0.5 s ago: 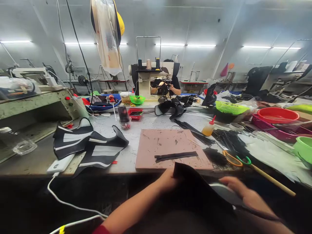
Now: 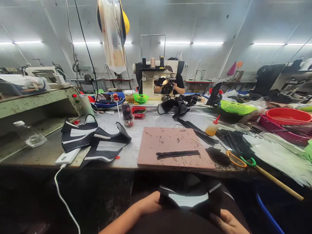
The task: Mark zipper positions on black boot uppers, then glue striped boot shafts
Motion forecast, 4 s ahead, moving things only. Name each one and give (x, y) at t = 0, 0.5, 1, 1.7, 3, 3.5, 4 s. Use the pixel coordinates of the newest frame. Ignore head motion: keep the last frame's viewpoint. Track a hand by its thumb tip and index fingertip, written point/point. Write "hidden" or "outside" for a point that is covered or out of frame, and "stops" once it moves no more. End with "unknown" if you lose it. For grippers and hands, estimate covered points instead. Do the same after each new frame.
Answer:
black leather boot upper: (190, 198) (179, 182) (177, 172) (170, 159) (174, 161) (179, 159) (181, 159)
right hand: (209, 212)/(206, 222) (207, 181)/(205, 170) (176, 167)/(182, 173) (172, 153)/(176, 158) (172, 153)/(175, 158) (180, 150)/(185, 155) (180, 149)/(185, 154)

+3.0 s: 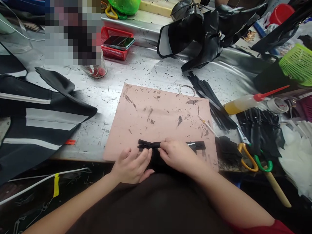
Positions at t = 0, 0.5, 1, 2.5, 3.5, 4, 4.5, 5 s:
black zipper: (168, 145) (167, 144) (168, 143) (165, 143) (164, 140) stops
black leather boot upper: (160, 162) (168, 161) (171, 162) (179, 165) (176, 164) (153, 157) (159, 158) (161, 156)
scissors with orange and green handles: (250, 153) (250, 153) (250, 153) (250, 153) (250, 153) (242, 159) (230, 167) (214, 179)
left hand: (152, 168)/(152, 150) (160, 172)/(160, 150) (165, 170)/(166, 147) (173, 172)/(179, 152) (191, 159)/(198, 139) (192, 160)/(192, 144) (188, 155)/(192, 144) (183, 153)/(192, 144)
right hand: (160, 148)/(163, 153) (174, 146)/(179, 154) (174, 143)/(179, 152) (190, 144)/(193, 148) (199, 149)/(193, 148) unknown

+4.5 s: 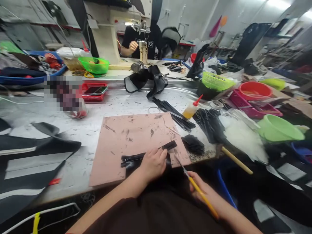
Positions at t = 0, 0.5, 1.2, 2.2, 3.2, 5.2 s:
black leather boot upper: (144, 170) (145, 168) (144, 165) (151, 165) (155, 170) (127, 133)
scissors with orange and green handles: (195, 160) (183, 171) (212, 147) (215, 147) stops
small black zipper offcut: hidden hidden (174, 140) (193, 140) hidden hidden
left hand: (165, 160)/(167, 150) (162, 160)/(166, 150) (161, 156)/(167, 149) (162, 155)/(162, 150) (164, 150)/(167, 151) (95, 167)/(109, 153)

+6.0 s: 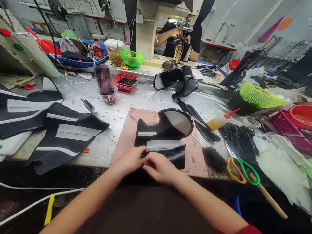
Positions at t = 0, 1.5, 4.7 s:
black zipper: hidden (141, 163) (150, 156)
black leather boot upper: (163, 140) (163, 153) (163, 147)
left hand: (144, 159)/(146, 156) (139, 170)/(140, 166) (160, 174)/(165, 158)
right hand: (147, 168)/(149, 170) (143, 152)/(145, 154) (164, 150)/(166, 147)

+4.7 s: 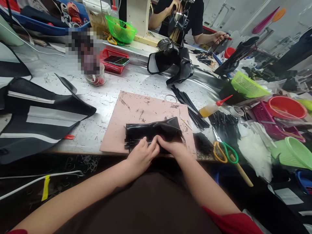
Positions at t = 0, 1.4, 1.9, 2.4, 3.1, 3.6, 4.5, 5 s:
thin white marking pen: (187, 127) hidden hidden hidden (224, 134) (156, 138) stops
left hand: (151, 158)/(156, 144) (166, 158)/(167, 142) (168, 156)/(167, 143) (167, 154)/(166, 142) (144, 162)/(147, 150) (145, 161)/(146, 149) stops
right hand: (156, 135)/(157, 133) (170, 130)/(170, 122) (173, 130)/(170, 122) (174, 131)/(175, 117) (197, 129)/(201, 132) (150, 138)/(151, 142) stops

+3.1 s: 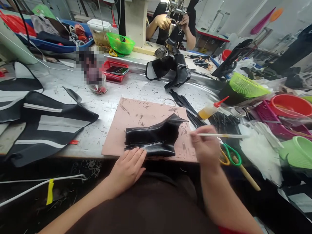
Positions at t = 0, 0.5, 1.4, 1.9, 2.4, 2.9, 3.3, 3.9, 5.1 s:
thin white marking pen: (217, 135) (152, 140) (151, 140) (151, 139) (157, 138) (154, 139) (154, 139) (154, 139) (191, 128)
right hand: (191, 132)/(196, 134) (148, 141)/(150, 145) (147, 142)/(149, 146) (147, 142)/(149, 146) (151, 140)/(153, 145) (151, 139)/(153, 145) (151, 140)/(153, 146) (151, 140)/(153, 146) (193, 128)/(193, 134)

